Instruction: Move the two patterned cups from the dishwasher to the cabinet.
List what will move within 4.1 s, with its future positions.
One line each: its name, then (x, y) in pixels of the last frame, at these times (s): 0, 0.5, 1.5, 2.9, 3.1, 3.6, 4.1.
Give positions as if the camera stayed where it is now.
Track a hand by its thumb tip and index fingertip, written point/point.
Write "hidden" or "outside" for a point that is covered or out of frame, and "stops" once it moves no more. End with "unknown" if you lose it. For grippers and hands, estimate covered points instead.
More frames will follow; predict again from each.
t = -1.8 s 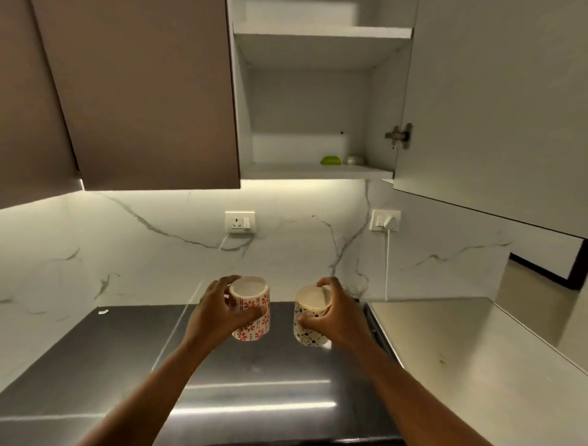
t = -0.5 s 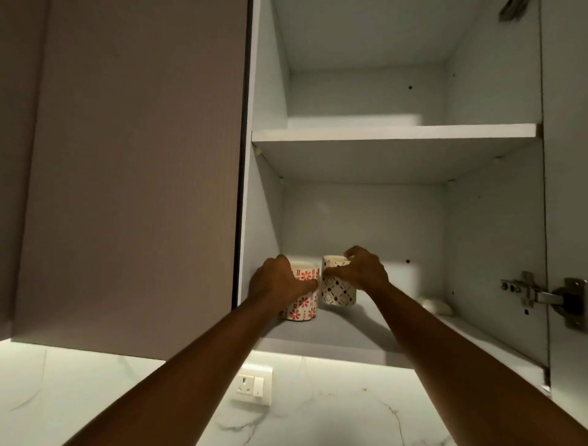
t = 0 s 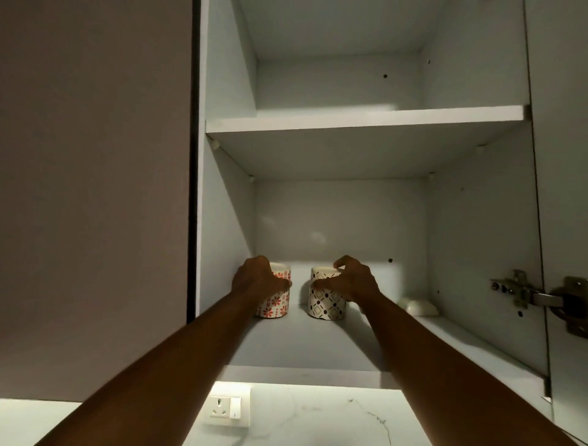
black lattice patterned mug: (327, 293) (322, 292) (315, 290) stops
left hand: (291, 283)/(268, 272) (294, 280)/(271, 275) (276, 284)/(269, 265) (292, 306)/(269, 295) (308, 324)/(281, 311) outside outside
right hand: (311, 284)/(334, 267) (310, 280)/(326, 269) (327, 289)/(328, 272) (327, 283)/(324, 270) (323, 302)/(330, 292) outside unknown

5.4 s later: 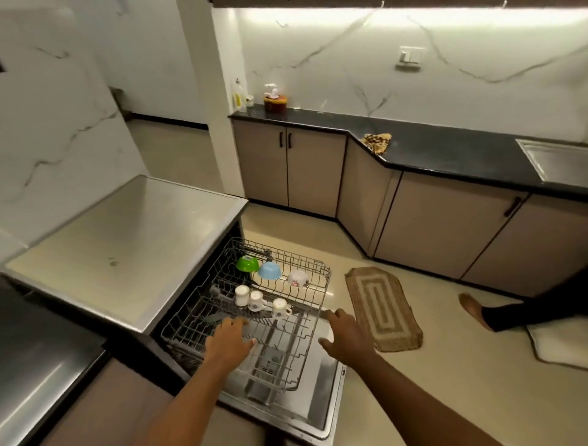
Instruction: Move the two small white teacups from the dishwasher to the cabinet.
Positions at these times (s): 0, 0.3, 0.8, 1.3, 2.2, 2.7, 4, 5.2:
white teacup with blue flower: (256, 301) (256, 301) (256, 301) (256, 301) (259, 305) (254, 309) outside hidden
small white teacup: (280, 308) (280, 308) (280, 308) (280, 308) (283, 306) (288, 295) outside hidden
left hand: (256, 338)/(245, 322) (258, 306)/(250, 292) (258, 305)/(253, 292) (253, 308)/(254, 290) (265, 309)/(255, 300) (267, 307)/(249, 305) outside unknown
right hand: (316, 338)/(321, 312) (314, 305)/(321, 287) (296, 299)/(300, 284) (278, 308)/(274, 294) (284, 310)/(278, 297) (287, 299)/(281, 283) outside unknown

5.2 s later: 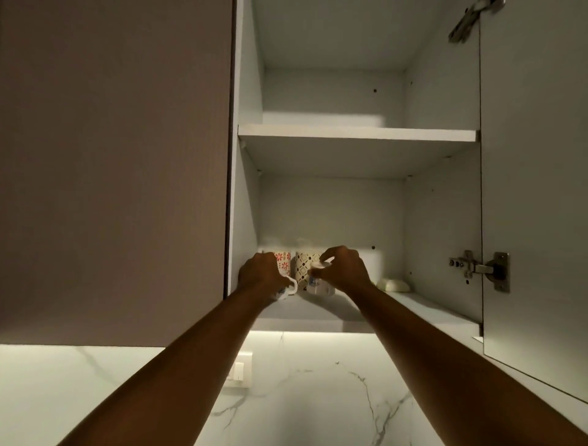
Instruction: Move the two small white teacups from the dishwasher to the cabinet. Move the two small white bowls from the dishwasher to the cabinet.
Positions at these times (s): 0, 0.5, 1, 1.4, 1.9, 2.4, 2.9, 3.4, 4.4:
left hand: (292, 285)/(275, 271) (286, 277)/(273, 269) (286, 272)/(274, 251) (308, 306)/(285, 286) outside/(314, 423) unknown
right hand: (309, 271)/(322, 260) (302, 275)/(315, 268) (306, 268)/(323, 263) (334, 300)/(350, 301) (392, 429)/(401, 406) unknown

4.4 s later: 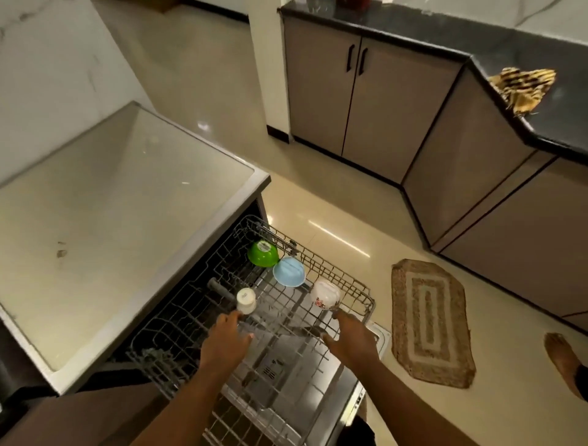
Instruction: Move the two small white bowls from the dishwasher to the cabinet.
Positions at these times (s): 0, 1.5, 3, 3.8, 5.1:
small plain white cup: (245, 301) (231, 349) hidden hidden hidden
small white floral bowl: (325, 293) (298, 317) hidden hidden hidden
left hand: (254, 331)/(240, 311) (241, 356)/(228, 346) unknown
right hand: (321, 332)/(333, 310) (292, 341)/(289, 305) unknown

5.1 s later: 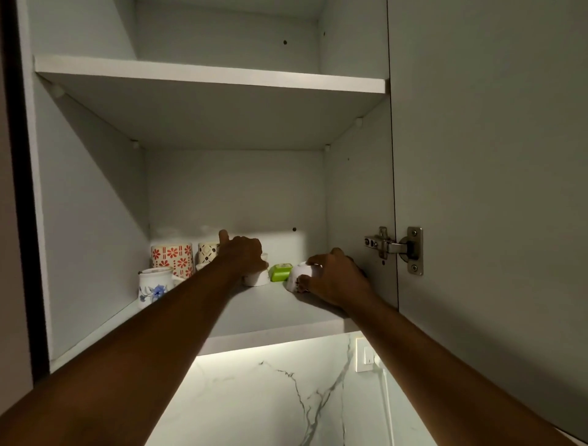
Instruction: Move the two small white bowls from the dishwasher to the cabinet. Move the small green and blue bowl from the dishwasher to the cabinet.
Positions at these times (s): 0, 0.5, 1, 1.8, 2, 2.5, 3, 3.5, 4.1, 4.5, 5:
left hand: (266, 261)/(255, 258) (263, 262)/(253, 260) (271, 252)/(258, 243) (221, 303)/(209, 286) (211, 329)/(200, 300) outside unknown
right hand: (298, 277)/(308, 258) (305, 278)/(307, 261) (311, 267)/(312, 249) (302, 260)/(305, 256) (297, 290)/(307, 286) outside unknown

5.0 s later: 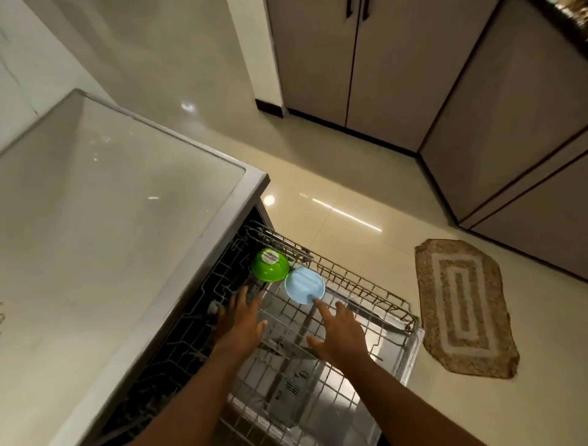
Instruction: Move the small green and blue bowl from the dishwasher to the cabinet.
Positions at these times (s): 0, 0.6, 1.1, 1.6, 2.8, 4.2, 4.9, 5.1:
small green bowl: (270, 265) (276, 264) (268, 286) (273, 333) hidden hidden hidden hidden
small light blue bowl: (304, 285) (301, 282) (302, 303) (341, 334) outside hidden hidden hidden
left hand: (267, 317)/(259, 287) (283, 275)/(264, 251) (282, 303)/(258, 273) (291, 353)/(258, 310) unknown
right hand: (303, 337)/(317, 295) (293, 302)/(301, 265) (300, 327)/(297, 290) (330, 365)/(338, 316) unknown

